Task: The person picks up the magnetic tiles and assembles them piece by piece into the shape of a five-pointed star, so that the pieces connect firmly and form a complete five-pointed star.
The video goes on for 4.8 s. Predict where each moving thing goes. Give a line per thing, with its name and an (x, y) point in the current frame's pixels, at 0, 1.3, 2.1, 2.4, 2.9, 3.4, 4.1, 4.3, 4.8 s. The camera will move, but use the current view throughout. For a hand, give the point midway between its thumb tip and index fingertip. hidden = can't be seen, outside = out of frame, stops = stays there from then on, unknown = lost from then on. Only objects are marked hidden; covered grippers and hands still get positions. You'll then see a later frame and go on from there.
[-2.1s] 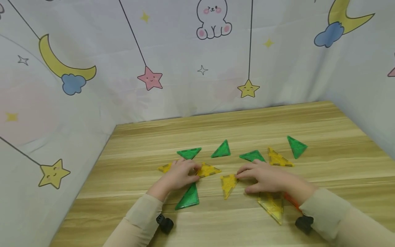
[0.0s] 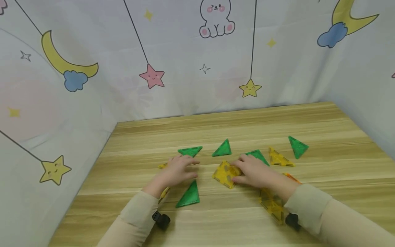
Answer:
yellow triangle tile: (231, 172) (222, 166) (233, 169) stops
yellow triangle tile: (164, 166) (181, 168) (179, 168) (179, 168) (179, 168) (187, 172) (186, 174) (185, 175) (186, 184)
yellow triangle tile: (164, 194) (164, 194) (162, 191) (155, 187) (155, 184) (153, 193) (153, 193) (153, 193) (155, 187)
green triangle tile: (190, 196) (190, 196) (190, 196) (190, 196) (190, 196) (190, 196) (191, 196) (200, 193) (202, 195)
left hand: (196, 168) (175, 171) (161, 186) (156, 182) (163, 170) (181, 171) (179, 171) (178, 173) (175, 181)
right hand: (226, 171) (213, 179) (204, 193) (206, 192) (209, 189) (209, 189) (193, 197) (201, 194) (192, 183)

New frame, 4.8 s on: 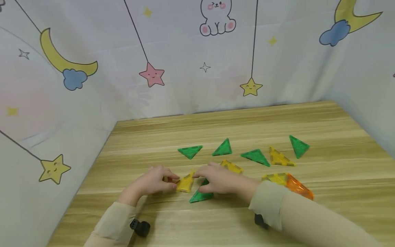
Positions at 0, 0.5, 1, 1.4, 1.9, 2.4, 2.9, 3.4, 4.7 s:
yellow triangle tile: (186, 183) (183, 184) (181, 184) (175, 185) (177, 183) (165, 185) stops
yellow triangle tile: (154, 187) (156, 181) (162, 179) (167, 181) (168, 179) (156, 180) stops
green triangle tile: (201, 196) (201, 196) (201, 196) (201, 196) (201, 196) (201, 196) (201, 196) (202, 193) (199, 172)
green triangle tile: (190, 151) (190, 151) (190, 151) (190, 151) (190, 151) (190, 151) (190, 151) (193, 154) (185, 173)
left hand: (175, 181) (153, 175) (160, 177) (165, 179) (171, 181) (161, 179) (182, 160) (190, 162) (182, 169)
right hand: (192, 183) (187, 181) (184, 180) (178, 182) (188, 177) (206, 165) (207, 167) (200, 191) (200, 171)

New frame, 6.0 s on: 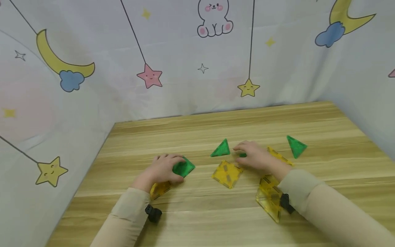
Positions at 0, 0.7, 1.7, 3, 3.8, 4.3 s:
yellow triangle tile: (223, 175) (211, 184) (205, 189) stops
yellow triangle tile: (233, 173) (221, 183) (216, 189) stops
green triangle tile: (222, 149) (222, 149) (219, 149) (218, 157) (212, 155) (212, 152)
green triangle tile: (243, 155) (243, 155) (248, 156) (249, 156) (250, 158) (241, 164)
left hand: (184, 168) (199, 161) (211, 159) (212, 154) (205, 152) (202, 152)
right hand: (229, 154) (220, 177) (246, 157) (246, 156) (247, 158) (238, 164)

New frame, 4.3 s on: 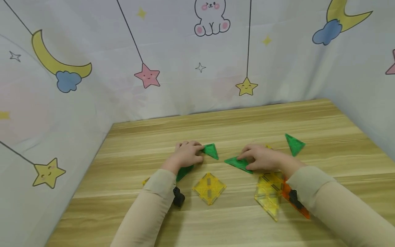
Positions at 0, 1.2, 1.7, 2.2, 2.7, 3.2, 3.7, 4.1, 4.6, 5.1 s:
yellow triangle tile: (269, 147) (269, 147) (269, 147) (269, 147) (271, 150) (273, 152) (263, 153) (247, 157) stops
green triangle tile: (239, 163) (239, 153) (228, 151) (223, 154) (222, 152) (219, 151) stops
green triangle tile: (294, 144) (294, 144) (294, 144) (294, 144) (294, 144) (294, 144) (294, 144) (294, 144) (289, 145) (284, 146)
left hand: (201, 151) (211, 154) (209, 154) (213, 154) (217, 155) (213, 155) unknown
right hand: (237, 163) (237, 154) (225, 153) (223, 153) (242, 147) (262, 151) (254, 151) (240, 152) (268, 143) (274, 146)

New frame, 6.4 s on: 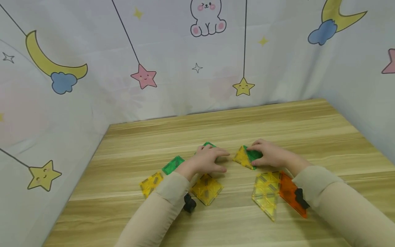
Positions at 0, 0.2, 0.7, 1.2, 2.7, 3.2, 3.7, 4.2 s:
yellow triangle tile: (201, 189) (201, 189) (202, 190) (202, 183) (201, 176) (198, 176) (190, 177) hidden
yellow triangle tile: (212, 189) (212, 189) (212, 189) (212, 181) (212, 175) (208, 174) (199, 175) (203, 177)
yellow triangle tile: (242, 158) (242, 158) (242, 158) (241, 148) stops
green triangle tile: (180, 162) (180, 162) (180, 162) (180, 162) (186, 157) stops
green triangle tile: (252, 155) (252, 155) (253, 156) (250, 146) stops
joined yellow and orange tile cluster: (278, 193) (278, 193) (278, 193) (278, 193) (278, 193) (271, 193) (250, 190) (244, 189)
left hand: (224, 161) (214, 166) (205, 172) (204, 164) (190, 158) (194, 170) (188, 170) (211, 177)
right hand: (244, 155) (248, 154) (244, 157) (242, 148) (253, 180) (257, 183) (237, 181) (236, 177)

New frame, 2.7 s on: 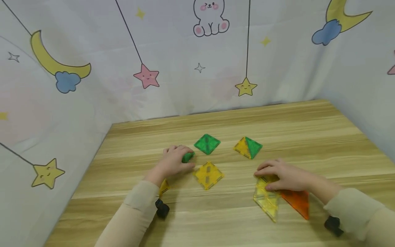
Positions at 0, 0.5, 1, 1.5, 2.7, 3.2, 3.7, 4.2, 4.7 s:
yellow triangle tile: (203, 176) (200, 176) (192, 177) hidden (187, 172) stops
yellow triangle tile: (214, 175) (210, 174) (201, 175) (205, 177) hidden hidden hidden hidden hidden
joined yellow and orange tile cluster: (280, 194) (273, 193) (251, 191) (246, 189) (241, 188) stops
left hand: (192, 158) (196, 170) (190, 170) (213, 177) (217, 186) stops
right hand: (255, 181) (259, 184) (239, 181) (237, 177) (253, 183) (251, 183) (250, 183) (251, 182) (245, 174)

